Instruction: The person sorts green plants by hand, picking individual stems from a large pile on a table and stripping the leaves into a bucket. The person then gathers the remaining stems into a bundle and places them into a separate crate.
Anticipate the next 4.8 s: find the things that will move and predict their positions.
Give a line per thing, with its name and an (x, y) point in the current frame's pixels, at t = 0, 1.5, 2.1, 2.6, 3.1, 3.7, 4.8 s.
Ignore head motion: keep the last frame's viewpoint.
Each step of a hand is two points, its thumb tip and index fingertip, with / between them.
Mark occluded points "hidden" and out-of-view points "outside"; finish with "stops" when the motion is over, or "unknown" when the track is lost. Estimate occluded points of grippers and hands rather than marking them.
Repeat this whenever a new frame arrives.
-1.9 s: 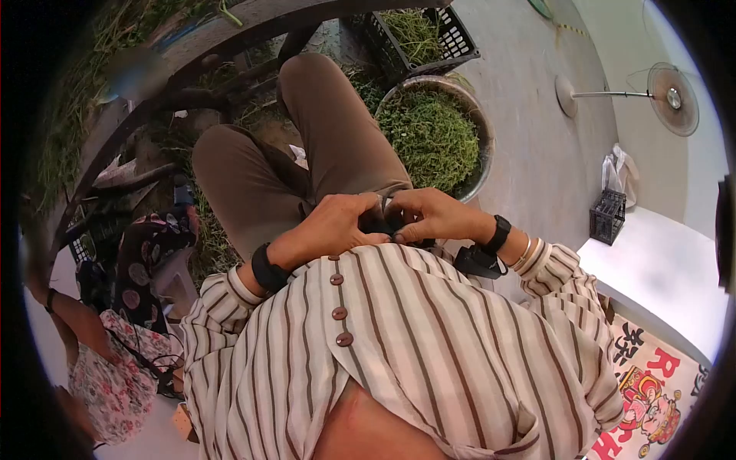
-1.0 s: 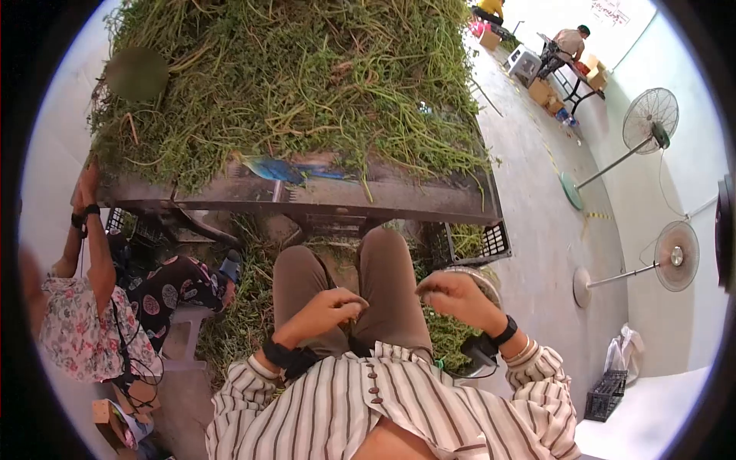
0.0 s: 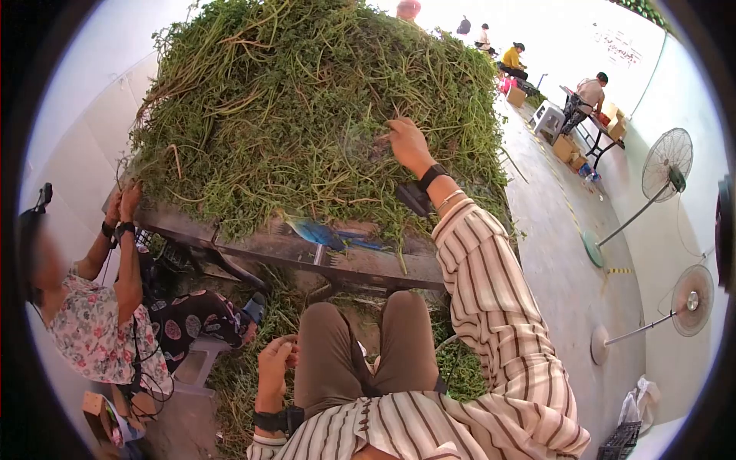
branched green stem with pale root: hidden hidden hidden hidden hidden (477, 234) (528, 185)
tangled clump of green plants: (368, 147) (395, 222) (397, 216) (385, 205) (387, 207) (387, 207) hidden
left hand: (288, 344)/(295, 338) (331, 325)/(329, 305) (368, 247)/(368, 227) (357, 231)/(352, 203) (364, 244)/(368, 207) (366, 250)/(369, 226) (390, 242)/(398, 223)
right hand: (390, 132)/(387, 122) (435, 234)/(440, 228) (416, 244)/(418, 225) (403, 177)/(412, 150) (382, 250)/(371, 228) (482, 229)/(473, 235) (539, 186)/(530, 183)

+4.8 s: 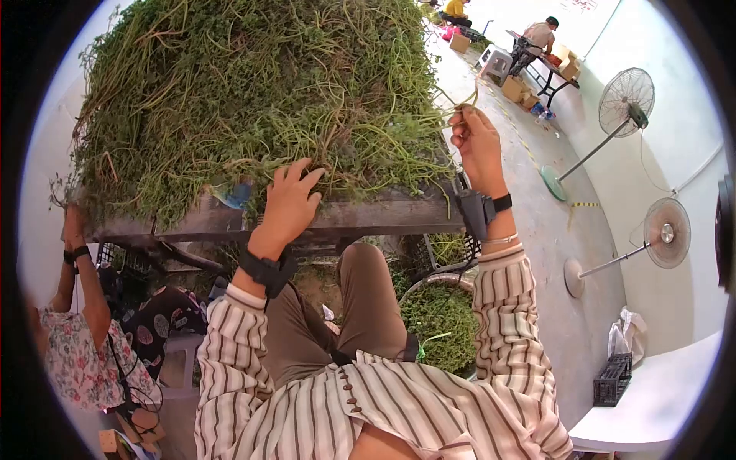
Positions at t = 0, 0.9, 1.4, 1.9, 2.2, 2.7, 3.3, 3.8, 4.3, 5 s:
branched green stem with pale root: (455, 110) (322, 221) (326, 240) (345, 229) (331, 240) (323, 253) (334, 253) (335, 254) (341, 247) (330, 252)
left hand: (313, 193)/(318, 173) (324, 247)/(317, 243) (327, 267)/(325, 255) (281, 250)/(280, 234) (313, 263)/(306, 250) (295, 263)/(294, 260) (305, 265)/(308, 258) (281, 258)/(284, 258) (289, 267)/(302, 268) (281, 262)/(288, 265)
right hand: (468, 110)/(457, 108) (329, 237)/(319, 234) (322, 245)/(318, 251) (359, 204)/(350, 216) (344, 217)/(340, 227) (338, 235)/(333, 242) (348, 232)/(343, 241) (357, 234)/(349, 244) (376, 225)/(364, 235) (349, 239)/(341, 245)

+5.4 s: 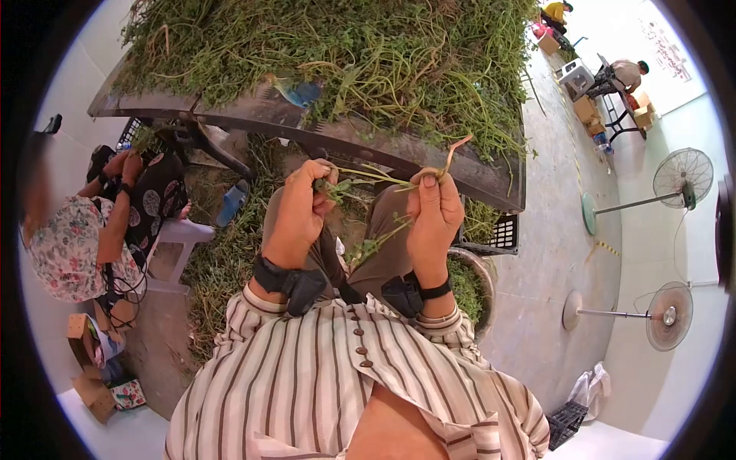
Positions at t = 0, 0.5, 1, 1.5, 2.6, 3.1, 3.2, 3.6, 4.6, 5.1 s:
branched green stem with pale root: (400, 182) (430, 180) (414, 188) (433, 179) (446, 176) (427, 185) (426, 184) (425, 188) (492, 209) (419, 191)
handful of plucked green leaves: (329, 187) (348, 194) (356, 206) (352, 206) (358, 220) (372, 243) (371, 244) (366, 233) hidden hidden
left hand: (321, 167)/(324, 175) (344, 167)/(352, 175) (381, 205)/(385, 209) (347, 182)/(351, 191) (365, 196)/(372, 204) (391, 224)/(399, 234) (386, 226)/(393, 237) (373, 217)/(374, 232) (459, 267)/(461, 262) (367, 173)/(375, 169)
right hand: (431, 175)/(416, 180) (467, 175)/(452, 179) (445, 174)/(429, 181) (460, 172)/(445, 175) (477, 172)/(465, 174) (452, 176)/(436, 181) (453, 176)/(436, 181) (451, 182)/(437, 185) (519, 208)/(499, 202) (446, 187)/(435, 192)

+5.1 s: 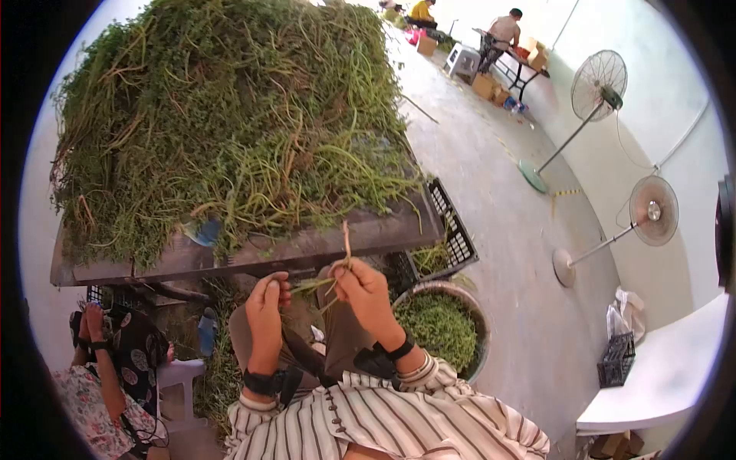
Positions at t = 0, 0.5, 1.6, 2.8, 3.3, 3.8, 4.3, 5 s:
branched green stem with pale root: (327, 279) (297, 298) (291, 317) (416, 298) hidden hidden hidden hidden
left hand: (279, 283)/(287, 275) (290, 304)/(291, 291) (283, 310)/(294, 313) (271, 311)/(279, 309) (279, 317)/(283, 314) (291, 317)/(286, 299) (283, 323)/(281, 310) (264, 308)/(262, 289)
right hand: (343, 268)/(337, 276) (296, 312)/(298, 315) (297, 325)/(301, 337) (429, 281)/(420, 290) (502, 227)/(504, 219) (372, 345)/(363, 349) (344, 324)/(337, 324) (325, 237)/(310, 234)

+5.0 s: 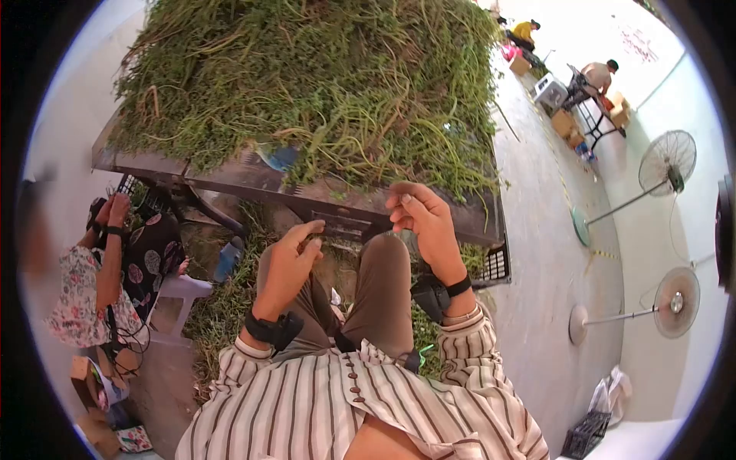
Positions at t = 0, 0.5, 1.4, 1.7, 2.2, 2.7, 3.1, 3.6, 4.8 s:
long leafy green stem: hidden (305, 152) (286, 158) (274, 152) (266, 142) (183, 185) (147, 265) (132, 332) hidden
left hand: (318, 244)/(322, 227) (295, 158)/(292, 143) (273, 172)/(289, 178) (238, 160)/(255, 165) (186, 149)/(196, 140) (106, 208)/(108, 203) (97, 312)/(99, 303) (103, 349)/(104, 341) (275, 222)/(262, 185)
right hand: (408, 197)/(393, 190) (353, 165)/(356, 142) (344, 168)/(346, 139) (340, 169)/(344, 144) (378, 125)/(389, 135) (387, 136)/(395, 151) (388, 137)/(397, 152) (386, 140)/(397, 152) (372, 172)/(381, 141)

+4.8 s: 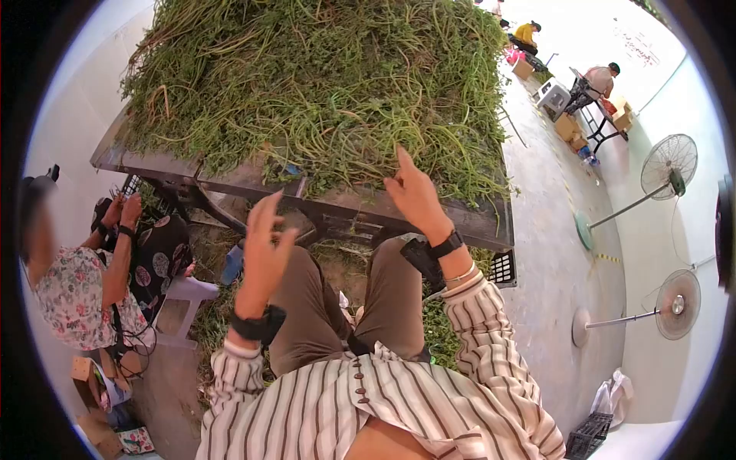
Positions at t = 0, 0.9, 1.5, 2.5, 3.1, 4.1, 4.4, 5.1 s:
thin leafy green sprig: hidden (415, 169) (406, 138) (491, 154) (406, 146) (357, 110) (280, 207) hidden
left hand: (292, 232)/(279, 195) (349, 167)/(342, 151) (344, 168)/(340, 152) (337, 166)/(334, 158) (335, 165)/(334, 158) (325, 160)/(326, 154) (307, 200)/(306, 178) (194, 350)/(187, 344)
right hand: (388, 181)/(397, 150) (430, 158)/(419, 150) (435, 123)/(432, 127) (505, 150)/(504, 163) (423, 139)/(424, 129) (396, 102)/(388, 94) (297, 190)/(292, 187) (380, 183)/(381, 169)

